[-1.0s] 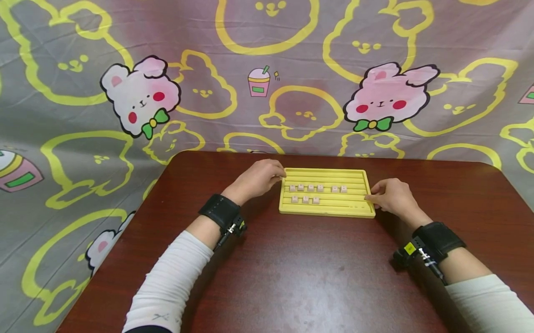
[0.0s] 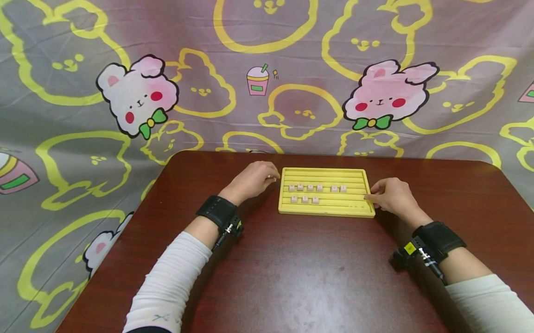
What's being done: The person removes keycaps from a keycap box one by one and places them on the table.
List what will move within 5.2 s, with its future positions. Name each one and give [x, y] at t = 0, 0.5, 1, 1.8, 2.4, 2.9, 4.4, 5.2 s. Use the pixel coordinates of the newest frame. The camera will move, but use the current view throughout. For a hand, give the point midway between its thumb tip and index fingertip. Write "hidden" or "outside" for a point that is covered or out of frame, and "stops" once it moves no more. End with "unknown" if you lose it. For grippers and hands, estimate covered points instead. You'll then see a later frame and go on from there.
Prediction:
left hand: [266, 179] [264, 180] [263, 182] [263, 183] [262, 184] [263, 184] [283, 187] [303, 196]

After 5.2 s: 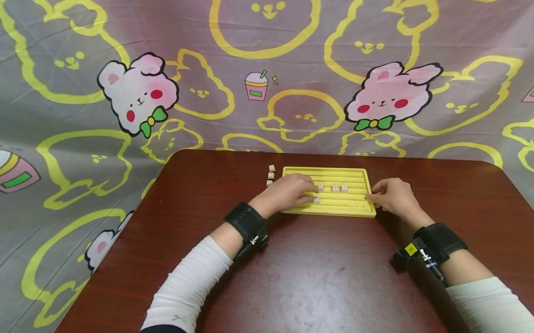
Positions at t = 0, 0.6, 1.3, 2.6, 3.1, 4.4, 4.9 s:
small pale pink keycap: [316, 200] [316, 200] [318, 200] [318, 199] [316, 197] [303, 194] hidden
left hand: [304, 196] [307, 200] [306, 200] [306, 202] [304, 201] [295, 194] [289, 192]

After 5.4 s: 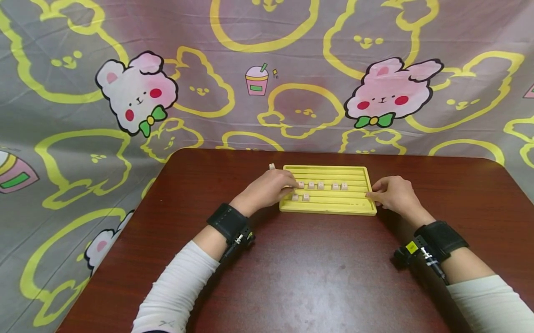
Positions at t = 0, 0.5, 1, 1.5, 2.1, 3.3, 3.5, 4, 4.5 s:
left hand: [285, 190] [279, 189] [274, 187] [270, 187] [266, 187] [262, 188] stops

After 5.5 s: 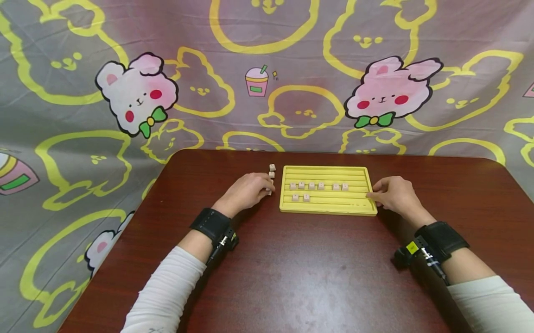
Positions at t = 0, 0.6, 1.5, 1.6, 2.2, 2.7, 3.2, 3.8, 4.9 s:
left hand: [261, 192] [262, 188] [285, 191] [288, 192] [298, 198] stops

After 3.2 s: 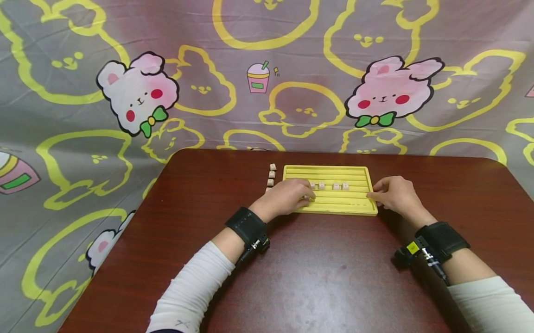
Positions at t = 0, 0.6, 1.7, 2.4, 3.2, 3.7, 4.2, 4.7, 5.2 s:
left hand: [299, 201] [299, 201] [296, 200] [293, 198] [285, 197] [282, 193] [280, 191] [275, 189] [273, 189]

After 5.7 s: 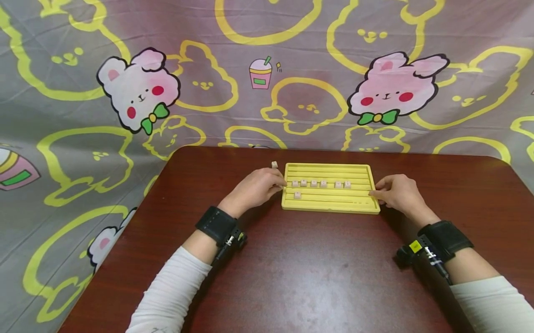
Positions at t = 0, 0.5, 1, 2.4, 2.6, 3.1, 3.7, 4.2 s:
left hand: [272, 188] [268, 191] [264, 193] [261, 196] stops

